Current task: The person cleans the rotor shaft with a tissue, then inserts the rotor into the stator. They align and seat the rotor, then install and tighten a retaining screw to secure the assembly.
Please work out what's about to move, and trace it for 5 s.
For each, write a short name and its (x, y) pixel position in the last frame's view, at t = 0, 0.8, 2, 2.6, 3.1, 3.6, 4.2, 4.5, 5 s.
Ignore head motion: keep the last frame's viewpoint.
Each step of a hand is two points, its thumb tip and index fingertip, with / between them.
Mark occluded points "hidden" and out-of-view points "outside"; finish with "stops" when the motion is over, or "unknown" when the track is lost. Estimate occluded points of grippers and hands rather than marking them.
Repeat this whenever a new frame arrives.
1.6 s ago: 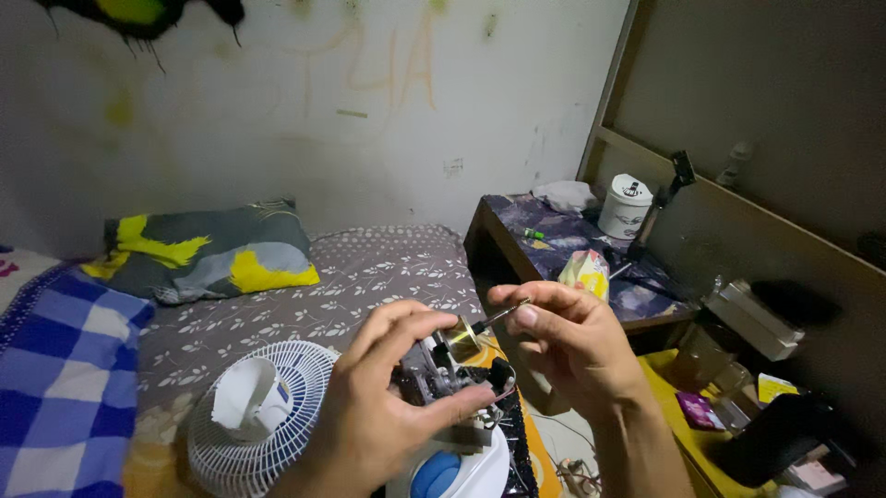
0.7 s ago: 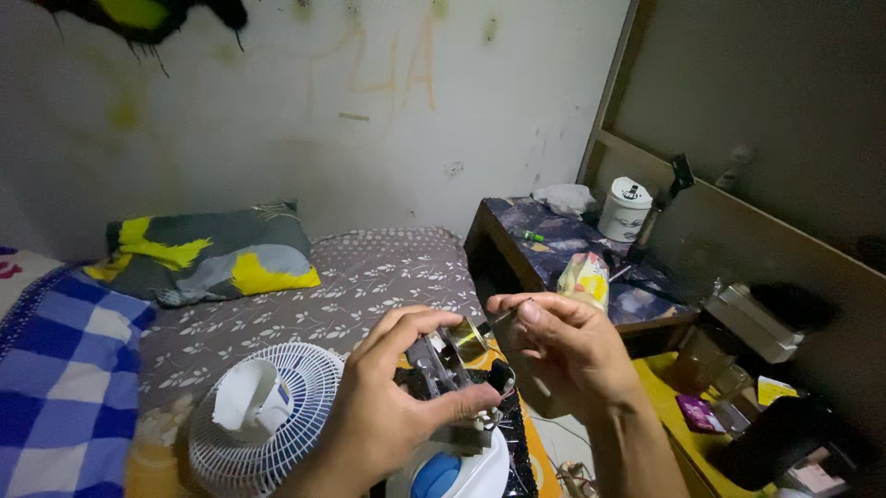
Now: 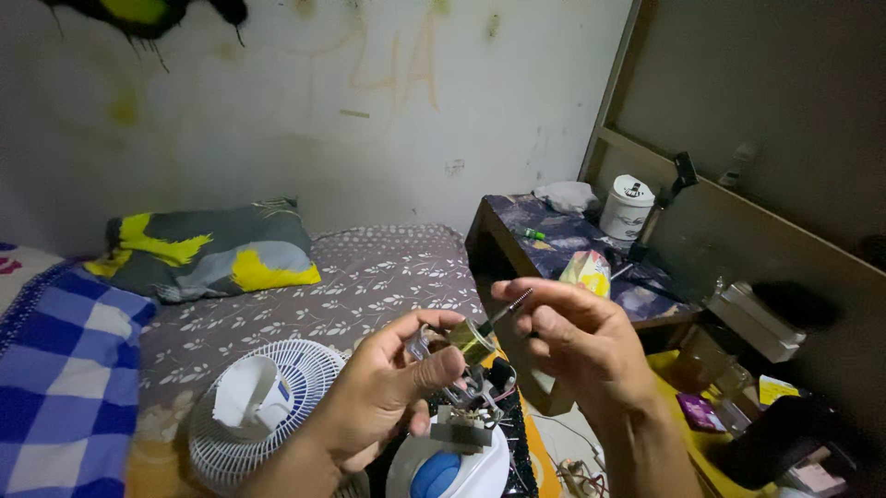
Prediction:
brass rotor with shaft and metal end bracket: (454, 351) (450, 347) (386, 387) (404, 398) (403, 384) (413, 387) (414, 391) (411, 392) (420, 379)
fan motor stator with wires: (462, 425) (462, 425) (451, 414) (457, 395) (458, 397) (463, 401) (462, 407) (456, 406) (461, 399)
left hand: (455, 354)/(463, 326) (490, 392)/(465, 320) (398, 389)/(389, 362) (442, 412)/(394, 397) (431, 391)/(400, 381) (445, 397)/(410, 383) (440, 395)/(411, 389) (447, 401)/(410, 387) (448, 390)/(420, 374)
right hand: (536, 314)/(512, 292) (510, 334)/(489, 304) (460, 447)/(466, 396) (455, 428)/(507, 333) (467, 432)/(495, 338) (484, 429)/(486, 347) (485, 430)/(470, 376) (480, 426)/(472, 370) (482, 424)/(470, 368)

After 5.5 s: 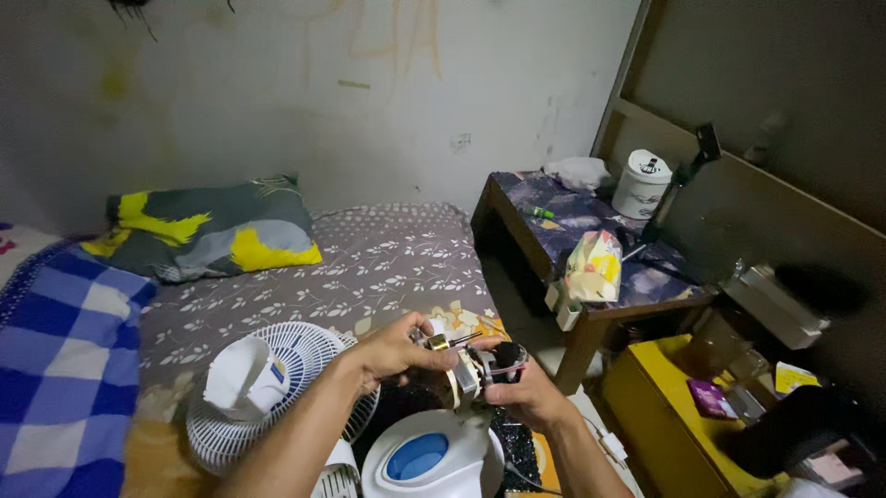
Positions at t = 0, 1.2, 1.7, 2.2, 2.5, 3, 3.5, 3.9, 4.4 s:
brass rotor with shaft and metal end bracket: (432, 343) (397, 389) hidden hidden hidden (378, 430) (378, 430) hidden hidden
fan motor stator with wires: (468, 376) (464, 360) (464, 362) (464, 358) (470, 357) (470, 358) (466, 357) (461, 364) (449, 361)
white fan base with blue panel: (433, 458) (446, 434) (445, 438) stops
left hand: (453, 360)/(435, 336) (411, 413)/(392, 371) (437, 407)/(416, 351) (464, 395)/(452, 329) (468, 398)/(456, 325) (468, 398)/(458, 332) (467, 393)/(460, 328) (479, 409)/(459, 323) (467, 410)/(453, 334)
right hand: (489, 396)/(475, 346) (475, 386)/(484, 336) (478, 388)/(483, 339) (487, 380)/(490, 337) (486, 383)/(483, 339) (483, 381)/(482, 341) (479, 381)/(480, 342) (487, 373)/(483, 331) (532, 370)/(506, 336)

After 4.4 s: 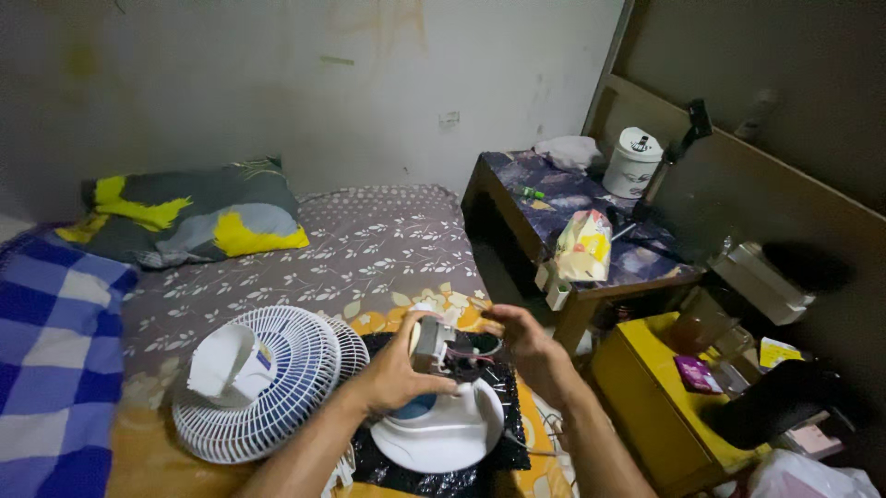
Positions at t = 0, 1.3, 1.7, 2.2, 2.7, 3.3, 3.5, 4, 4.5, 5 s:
fan motor stator with wires: (433, 346) (436, 360) (437, 360) (439, 361) (438, 363) (443, 361) (446, 359) (450, 353) (448, 349) (451, 346)
thin metal screw: hidden (495, 336) (461, 343) (453, 339) (458, 340) hidden hidden hidden hidden hidden
left hand: (452, 393)/(438, 318) (451, 407)/(442, 333) (453, 407)/(442, 335) (455, 409)/(444, 340) (458, 411)/(444, 342) (460, 412)/(450, 341) (464, 410)/(449, 337) (470, 406)/(437, 301) (467, 398)/(427, 300) (469, 394)/(432, 296)
right hand: (517, 353)/(492, 320) (510, 337)/(511, 335) (477, 349)/(478, 347) (461, 339)/(458, 344) (466, 343)/(471, 346) (459, 336)/(468, 347) (472, 314)/(469, 336) (456, 390)/(460, 336) (446, 378)/(465, 331) (445, 373)/(465, 322)

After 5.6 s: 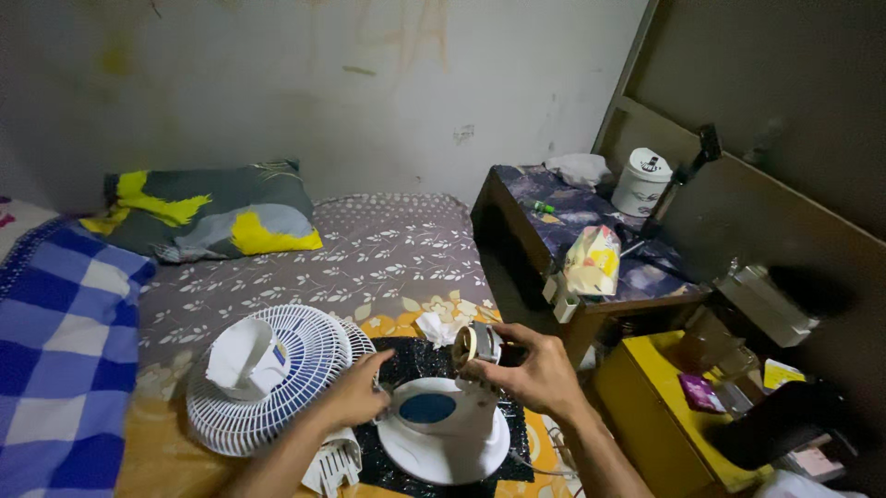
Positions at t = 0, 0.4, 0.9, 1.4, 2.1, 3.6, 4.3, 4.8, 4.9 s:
brass rotor with shaft and metal end bracket: (374, 399) (377, 399) (380, 349) (433, 354) (454, 353) (468, 360) (459, 358) (469, 358) (469, 361)
fan motor stator with wires: (478, 349) (481, 351) (487, 353) (487, 353) (487, 354) (497, 357) (484, 356) stops
left hand: (393, 403)/(388, 346) (377, 431)/(384, 373) (378, 384)/(378, 311) (424, 388)/(438, 319) (450, 388)/(466, 324) (454, 391)/(489, 349) (449, 394)/(466, 331) (441, 382)/(471, 330) (448, 401)/(469, 332)
right hand: (475, 369)/(496, 331) (480, 371)/(502, 334) (487, 370)/(504, 333) (483, 377)/(500, 336) (481, 378)/(496, 340) (500, 378)/(502, 338) (491, 380)/(491, 339) stops

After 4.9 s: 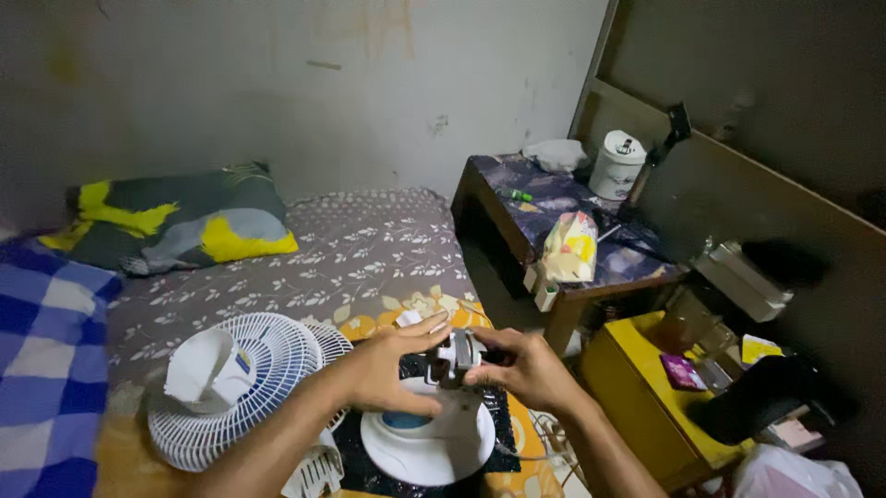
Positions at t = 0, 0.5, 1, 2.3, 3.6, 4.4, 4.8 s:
left hand: (427, 401)/(446, 329) (443, 402)/(449, 323) (439, 389)/(432, 327) (446, 395)/(447, 330) (453, 348)/(446, 331) (458, 400)/(442, 323) (461, 395)/(443, 315)

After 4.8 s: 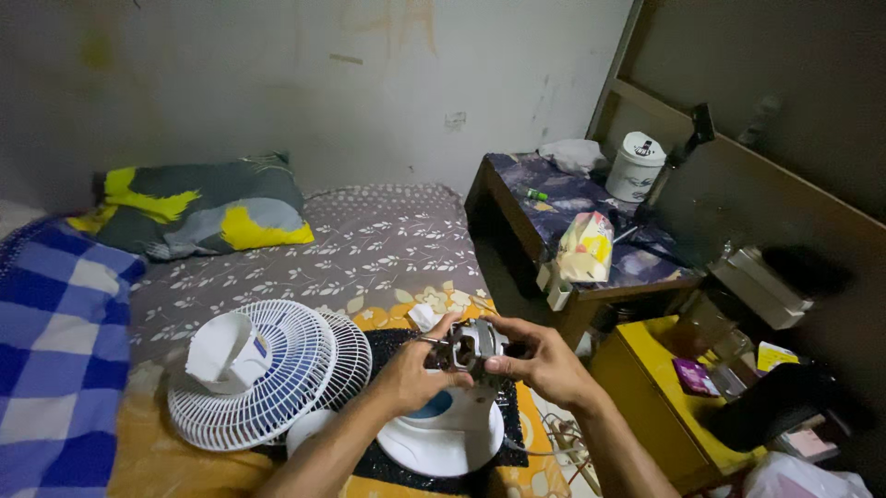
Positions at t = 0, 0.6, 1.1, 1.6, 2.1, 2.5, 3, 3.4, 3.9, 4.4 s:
brass rotor with shaft and metal end bracket: (457, 350) (446, 348) (439, 335) (429, 348) (432, 353) (434, 355) (433, 353) (428, 349) (400, 327) (391, 315)
fan motor stator with wires: (480, 344) (470, 351) (459, 342) (452, 346) (456, 349) (458, 352) (458, 350) (451, 347) (424, 327) (414, 314)
left hand: (472, 386)/(456, 307) (446, 368)/(455, 320) (431, 339)/(434, 309) (476, 370)/(440, 319) (477, 372)/(436, 331) (477, 373)/(433, 331) (476, 372)/(437, 331) (469, 368)/(433, 327) (438, 348)/(426, 318) (423, 324)/(421, 309)
right hand: (490, 365)/(482, 323) (480, 391)/(490, 341) (460, 377)/(474, 333) (478, 361)/(465, 329) (479, 340)/(479, 340) (484, 341)/(480, 337) (479, 336)/(484, 343) (476, 335)/(476, 337) (498, 356)/(498, 366) (500, 384)/(501, 380)

